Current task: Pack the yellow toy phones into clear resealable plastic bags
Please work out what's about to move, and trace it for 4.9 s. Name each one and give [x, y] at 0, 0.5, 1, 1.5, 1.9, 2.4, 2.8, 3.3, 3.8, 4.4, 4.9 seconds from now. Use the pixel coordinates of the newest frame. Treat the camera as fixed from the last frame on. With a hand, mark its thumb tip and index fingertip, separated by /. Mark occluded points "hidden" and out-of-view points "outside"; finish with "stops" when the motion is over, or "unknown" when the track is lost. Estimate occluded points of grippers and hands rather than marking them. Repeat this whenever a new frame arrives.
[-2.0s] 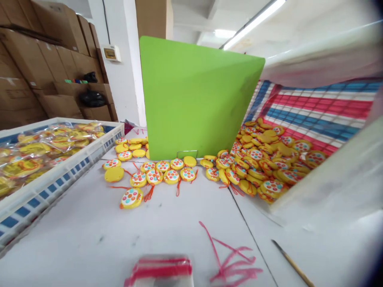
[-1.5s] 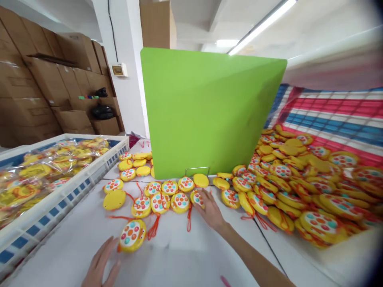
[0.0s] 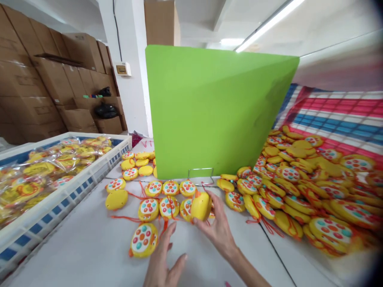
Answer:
yellow toy phone: [200, 206] outside outside outside outside outside outside outside outside outside outside
left hand: [179, 253]/[175, 226] outside/[183, 273] outside outside outside outside outside outside outside outside outside
right hand: [195, 214]/[206, 191] outside/[188, 285] outside outside outside outside outside outside outside outside outside

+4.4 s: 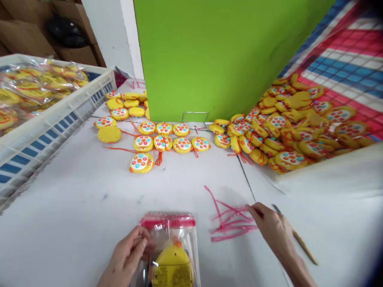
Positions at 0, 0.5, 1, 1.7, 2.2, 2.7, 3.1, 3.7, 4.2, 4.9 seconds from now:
yellow toy phone: [172, 268] [172, 273] [171, 274] [165, 274] hidden hidden hidden hidden hidden hidden
yellow toy phone: [141, 163] [141, 163] [141, 163] [141, 163] [141, 163] [153, 204] [164, 208] [171, 204] [175, 213] [183, 211]
clear resealable plastic bag: [171, 257] [170, 265] [166, 266] [142, 283] hidden hidden hidden hidden hidden hidden
right hand: [248, 207]/[248, 212] [208, 235]/[201, 223] [197, 237]/[193, 235] [193, 243]/[187, 251] [143, 180]/[135, 158] [148, 212]/[145, 194] [160, 212]/[161, 203] [177, 206]/[177, 191] [184, 214]/[184, 199] [190, 210]/[187, 202]

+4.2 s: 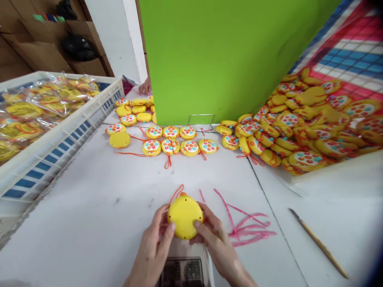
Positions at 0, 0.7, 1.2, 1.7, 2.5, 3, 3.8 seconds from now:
yellow toy phone: [185, 217] [194, 215] [212, 251] [202, 234] [190, 241] [185, 285] [186, 281]
clear resealable plastic bag: [183, 265] [183, 265] [183, 270] [186, 279] [173, 281] outside [180, 281]
pink adhesive liner strip: hidden hidden hidden hidden hidden [178, 237] [230, 221]
left hand: [171, 221]/[170, 208] [183, 253]/[185, 242] [177, 257]/[186, 247] [186, 258]/[191, 255] [164, 233]/[166, 234] [168, 237]/[169, 248] [162, 245]/[163, 255]
right hand: [195, 219]/[194, 203] [201, 215]/[197, 207] [222, 243]/[216, 229] [215, 249]/[206, 223] [201, 251]/[195, 224] [184, 253]/[187, 262] [245, 215]/[244, 217]

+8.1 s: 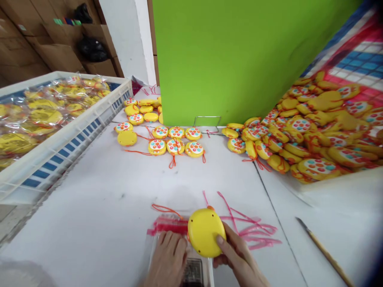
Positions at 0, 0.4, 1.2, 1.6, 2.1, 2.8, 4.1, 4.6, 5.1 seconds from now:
yellow toy phone: [206, 233] [206, 264] [185, 251] [185, 285] [185, 282] [189, 279] hidden hidden hidden
yellow toy phone: [194, 149] [194, 149] [194, 149] [194, 149] [194, 149] [194, 149] [194, 149] [202, 153] [203, 202]
clear resealable plastic bag: [189, 265] [180, 272] outside outside outside [196, 281] hidden hidden hidden
pink adhesive liner strip: hidden hidden hidden hidden [174, 238] [243, 226] hidden hidden hidden
left hand: [181, 249]/[187, 249] [185, 252]/[189, 251] [168, 236]/[170, 244] [171, 241]/[175, 249] unknown
right hand: [217, 232]/[211, 218] [222, 265]/[209, 240] [200, 255]/[189, 229] [182, 249]/[180, 253] [193, 236]/[188, 242] [257, 247]/[251, 233] [199, 170]/[196, 157] [204, 147]/[196, 151] [206, 213]/[203, 198]

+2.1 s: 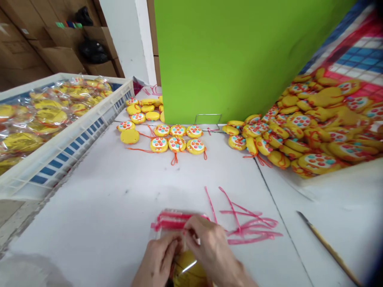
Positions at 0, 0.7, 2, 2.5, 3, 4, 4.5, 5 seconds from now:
yellow toy phone: [196, 147] [196, 147] [196, 147] [204, 150] [206, 196] [209, 261] [215, 271] [190, 235]
clear resealable plastic bag: [186, 263] [202, 256] hidden hidden hidden hidden hidden hidden
clear resealable plastic bag: hidden hidden [184, 228] [184, 228] [184, 228] [184, 228] [180, 229] [189, 243]
pink adhesive liner strip: [178, 230] [246, 219] hidden hidden hidden hidden hidden hidden
right hand: [196, 228]/[192, 234] [260, 239]/[253, 226] [202, 166]/[198, 153] [207, 143]/[199, 147] [209, 205]/[206, 192] [216, 267]/[212, 252] [230, 273]/[216, 245] [202, 242]/[197, 220]

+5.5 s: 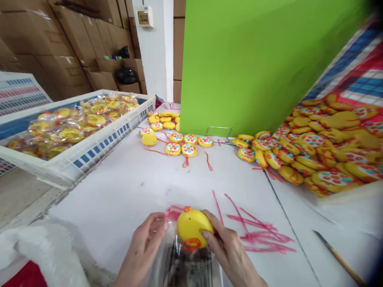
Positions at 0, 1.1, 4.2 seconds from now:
yellow toy phone: [194, 229] [192, 271] hidden
yellow toy phone: [205, 141] [205, 141] [194, 187]
pink adhesive liner strip: [174, 214] [192, 221] hidden
left hand: [164, 223]/[165, 222] [180, 231]/[182, 242] [177, 216]/[171, 194]
right hand: [205, 230]/[200, 213] [208, 220]/[203, 224] [196, 192]/[194, 183]

